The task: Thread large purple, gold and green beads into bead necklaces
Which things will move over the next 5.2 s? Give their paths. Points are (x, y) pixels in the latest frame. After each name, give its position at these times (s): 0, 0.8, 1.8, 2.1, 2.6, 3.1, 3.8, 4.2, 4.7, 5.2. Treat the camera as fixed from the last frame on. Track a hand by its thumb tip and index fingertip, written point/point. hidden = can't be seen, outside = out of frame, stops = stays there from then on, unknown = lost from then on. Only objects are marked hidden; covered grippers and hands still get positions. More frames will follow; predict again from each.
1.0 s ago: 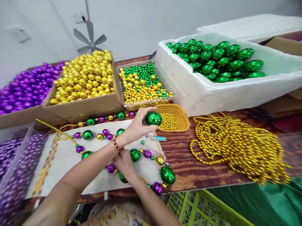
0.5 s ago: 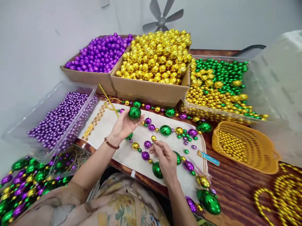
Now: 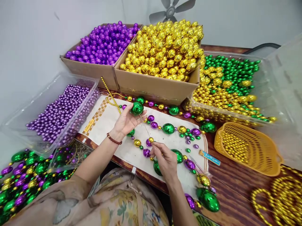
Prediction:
large green bead: (137, 109) (137, 109) (146, 121) (151, 123) hidden hidden (146, 127) (146, 128) (144, 125) (146, 121)
long beading needle: (146, 128) (145, 129) hidden hidden hidden hidden (140, 117) (140, 118) hidden hidden
left hand: (134, 104)/(137, 105) (134, 105)/(137, 105) (148, 123)/(147, 113) (152, 128)/(146, 114) (199, 150)/(199, 152) (202, 141)/(205, 141) (135, 107)/(134, 108) (137, 108)/(135, 106) (139, 111)/(141, 114) (143, 108)/(146, 110)
right hand: (154, 146)/(151, 145) (152, 146)/(149, 145) (150, 139)/(149, 136) (153, 137)/(152, 138) unknown

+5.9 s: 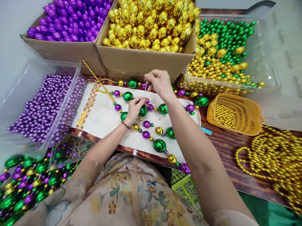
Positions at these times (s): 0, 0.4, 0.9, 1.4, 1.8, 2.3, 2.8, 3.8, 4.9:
purple, gold and green bead necklace: (159, 131) (159, 131) (158, 130) (162, 132) (162, 134) (176, 137) stops
medium gold bead: hidden hidden hidden hidden hidden hidden hidden (130, 87) (149, 107)
long beading needle: (147, 86) (148, 72) (175, 55) (168, 59) (164, 69) (151, 92) (154, 94) (141, 105) hidden
left hand: (146, 99)/(148, 101) (145, 100)/(146, 105) (147, 105)/(148, 107) (142, 100)/(146, 99) (142, 104)/(142, 108) (137, 45)/(136, 41) (140, 39)/(140, 28) (126, 84)/(128, 84) (151, 102)/(148, 93)
right hand: (143, 73)/(145, 80) (139, 91)/(143, 94) (165, 61)/(162, 69) (158, 77)/(156, 84) (155, 87)/(153, 91) (152, 107)/(147, 109) (155, 111)/(151, 111) (149, 118)/(145, 118) (149, 112)/(146, 116)

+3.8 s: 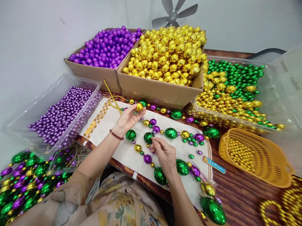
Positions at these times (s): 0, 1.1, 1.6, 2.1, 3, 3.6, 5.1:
purple, gold and green bead necklace: (182, 167) (182, 167) (182, 167) (182, 167) (182, 167) (182, 167) (165, 158)
medium gold bead: (140, 107) (157, 129) hidden hidden (144, 134) (142, 128) (139, 127)
long beading needle: (148, 126) hidden hidden hidden (139, 126) (145, 132) hidden
small green bead: hidden hidden hidden hidden (129, 114) (138, 122) hidden
left hand: (137, 105)/(138, 105) (157, 126)/(156, 117) (193, 146)/(189, 147) (195, 139)/(200, 139) (128, 112)/(131, 111) (138, 120)/(141, 121) (145, 118)/(146, 120)
right hand: (154, 140)/(150, 140) (155, 134)/(151, 137) unknown

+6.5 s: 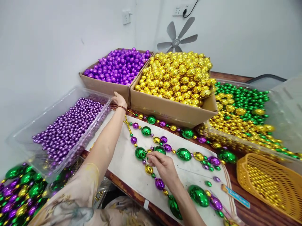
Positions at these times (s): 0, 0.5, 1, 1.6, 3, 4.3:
purple, gold and green bead necklace: (159, 169) (152, 161) (163, 187) (168, 191) (171, 177) (160, 173)
thin beading needle: hidden (119, 99) (117, 106) (117, 102) stops
right hand: (148, 154)/(146, 159) (149, 156)/(146, 159) (162, 152)/(159, 153) (138, 139)/(137, 142) (242, 203)/(224, 188) (131, 134)/(134, 135)

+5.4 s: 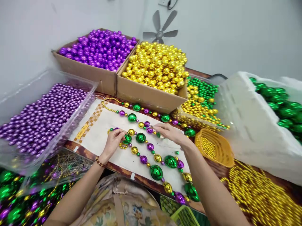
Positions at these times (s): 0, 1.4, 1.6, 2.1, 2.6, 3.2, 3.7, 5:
purple, gold and green bead necklace: (150, 151) (149, 156) (148, 155) (149, 153) (150, 152) (149, 153) (150, 153) (171, 179)
large green bead: (141, 138) (141, 138) (141, 138) (140, 143) (139, 140) (138, 141) (138, 142) (166, 142)
medium gold bead: (132, 132) (131, 135) (132, 137) (134, 140) (133, 131) (134, 136) (132, 137) (170, 124)
small green bead: hidden hidden (131, 131) (132, 134) (130, 128) (135, 132) (132, 134) (184, 117)
left hand: (127, 132)/(127, 135) (132, 130)/(130, 134) (130, 129)/(130, 129) (130, 129)/(133, 129) (129, 125)/(129, 126) (136, 131)/(134, 132) (133, 128)/(133, 129) (142, 70)/(171, 83)
right hand: (152, 127)/(153, 133) (132, 128)/(129, 129) (133, 131)/(130, 134) (130, 131)/(126, 131) (132, 126)/(131, 129) (135, 128)/(131, 129) (129, 132)/(129, 132) unknown

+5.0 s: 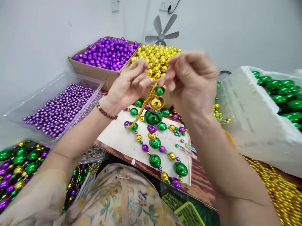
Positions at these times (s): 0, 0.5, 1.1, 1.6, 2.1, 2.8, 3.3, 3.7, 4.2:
purple, gold and green bead necklace: (152, 135) (149, 140) (144, 147) (138, 143) hidden (240, 133) (243, 81) (216, 109) (200, 122)
large green bead: (153, 117) (154, 118) (156, 121) (146, 115) hidden hidden hidden hidden (224, 40)
medium gold bead: (156, 103) (163, 97) (174, 88) (172, 83) hidden hidden hidden hidden hidden
small purple bead: (155, 110) (159, 108) (167, 104) (160, 100) hidden hidden hidden hidden outside
small green bead: (159, 91) (168, 81) (185, 63) (191, 61) hidden hidden hidden hidden hidden

